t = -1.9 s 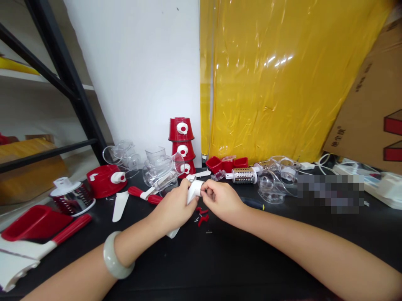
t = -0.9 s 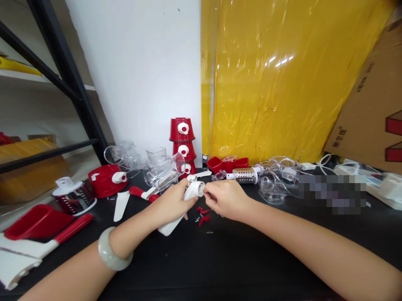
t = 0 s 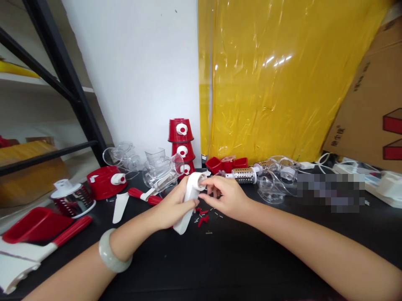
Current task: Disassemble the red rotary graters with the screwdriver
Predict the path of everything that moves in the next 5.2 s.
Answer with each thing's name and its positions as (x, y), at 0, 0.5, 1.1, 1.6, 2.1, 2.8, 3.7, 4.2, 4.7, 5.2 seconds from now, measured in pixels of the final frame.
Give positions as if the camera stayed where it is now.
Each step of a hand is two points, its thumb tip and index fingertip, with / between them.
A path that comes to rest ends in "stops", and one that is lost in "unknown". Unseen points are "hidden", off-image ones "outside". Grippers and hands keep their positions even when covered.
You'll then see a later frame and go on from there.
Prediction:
white plastic crank arm: (189, 201) (192, 200) (197, 192) (199, 192) (198, 186) (200, 192) (198, 188) (179, 175) (181, 188) (174, 186)
flat white crank cover: hidden hidden hidden hidden hidden hidden hidden (208, 176) (204, 181) (188, 192)
left hand: (196, 199)/(201, 180) (195, 185)/(202, 185) (198, 202)/(197, 184) (199, 200)/(199, 184) (198, 196)/(196, 181) (200, 201)/(200, 183) (195, 195)/(198, 179) (183, 180)/(179, 161) (181, 168)/(188, 166) (171, 163)/(180, 162)
right hand: (201, 197)/(200, 186) (201, 197)/(208, 195) (199, 188)/(201, 195) (200, 188)/(198, 194) (202, 183)/(204, 190) (205, 185)/(197, 194) (203, 184)/(202, 192) (217, 165)/(220, 174) (204, 191)/(209, 194) (181, 210)/(184, 208)

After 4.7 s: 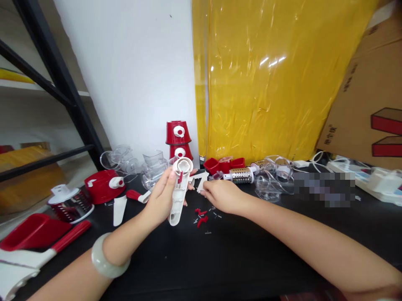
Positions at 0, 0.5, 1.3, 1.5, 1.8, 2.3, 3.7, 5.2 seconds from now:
white plastic crank arm: (180, 191) (173, 189) (189, 217) (190, 218) (192, 213) (197, 202) (196, 195) (203, 199)
flat white crank cover: (202, 183) (187, 194) hidden hidden hidden hidden hidden hidden
small red crank latch: (180, 176) (173, 174) hidden hidden hidden hidden (209, 211) hidden
left hand: (179, 171)/(186, 168) (170, 167)/(178, 165) (204, 193)/(207, 190) (204, 196)/(205, 190) (200, 204)/(202, 188) (198, 214)/(204, 187) (192, 205)/(198, 183) (199, 212)/(211, 183)
right hand: (202, 193)/(208, 196) (181, 212)/(183, 210) (200, 206)/(198, 207) (201, 205)/(204, 209) (202, 203)/(204, 204) (205, 199)/(208, 201) (213, 212)/(211, 214) (205, 198)/(207, 184)

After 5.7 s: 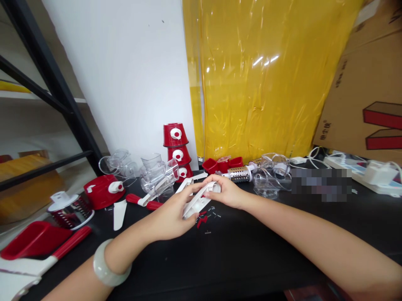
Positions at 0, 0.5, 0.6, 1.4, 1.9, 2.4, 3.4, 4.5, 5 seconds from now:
white plastic crank arm: (200, 200) (200, 205) (200, 203) (199, 201) (184, 186) (180, 190) (177, 192) (169, 188) hidden
clear plastic grater housing: (269, 177) (269, 177) (269, 177) (269, 177) (269, 177) (269, 177) (269, 177) (223, 154) (200, 221)
left hand: (196, 214)/(207, 184) (200, 208)/(206, 187) (202, 214)/(205, 186) (196, 218)/(204, 185) (178, 197)/(180, 186) (170, 196)/(176, 184) (173, 191)/(164, 189) (200, 206)/(195, 170) (194, 226)/(179, 164)
right hand: (204, 196)/(204, 187) (204, 199)/(205, 190) (204, 199)/(205, 191) (202, 196)/(202, 184) (205, 188)/(203, 179) (204, 191)/(202, 188) (208, 182)/(206, 182) (259, 133)/(242, 137) unknown

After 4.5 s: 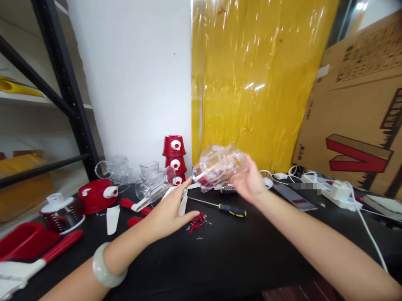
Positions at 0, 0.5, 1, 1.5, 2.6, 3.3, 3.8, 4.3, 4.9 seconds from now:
clear plastic grater housing: (219, 167) (197, 222) (199, 218) (182, 187) (179, 190) (178, 196) (175, 198) (176, 198) (178, 197)
black and yellow screwdriver: (222, 207) (222, 207) (222, 207) (222, 207) (242, 178) (239, 181) (238, 183) (238, 184) (240, 180)
left hand: (196, 211)/(193, 179) (191, 228)/(185, 173) (191, 230)/(194, 193) (187, 202)/(167, 176) (178, 198)/(173, 168) (177, 205)/(175, 173) (176, 205)/(173, 175) (179, 207)/(174, 174) (183, 208)/(176, 175)

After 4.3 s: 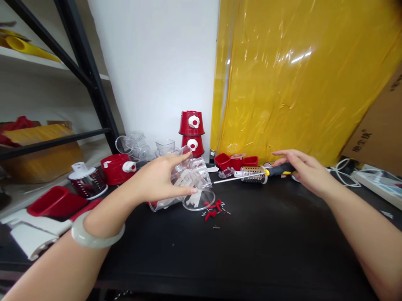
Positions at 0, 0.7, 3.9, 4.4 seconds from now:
black and yellow screwdriver: (269, 172) (273, 167) (270, 164) (272, 163)
right hand: (282, 154)/(274, 157) (286, 155)/(293, 152) (288, 157)/(290, 150) (292, 152)/(292, 151)

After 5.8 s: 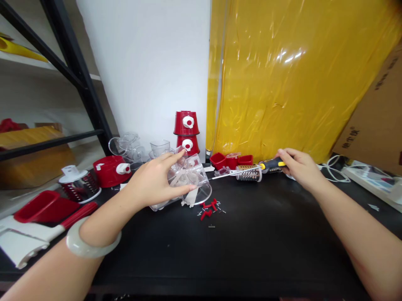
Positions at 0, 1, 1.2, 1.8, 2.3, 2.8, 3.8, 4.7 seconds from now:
clear plastic grater housing: (189, 178) (189, 179) (189, 179) (189, 178) (189, 178) (195, 180) (205, 177) (197, 176)
black and yellow screwdriver: (265, 166) (265, 165) (267, 163) (265, 163) (266, 167) (269, 163) (282, 153) (265, 157)
left hand: (193, 187)/(186, 150) (193, 187)/(185, 151) (194, 189)/(186, 151) (193, 188)/(186, 151) (193, 189)/(186, 150) (197, 191)/(194, 151) (202, 190)/(207, 162) (196, 190)/(201, 156)
right hand: (277, 151)/(275, 160) (280, 151)/(278, 157) (285, 157)/(286, 148) (290, 148)/(281, 151) (287, 147)/(278, 156) (287, 154)/(284, 149) (318, 136)/(311, 145) (294, 145)/(286, 150)

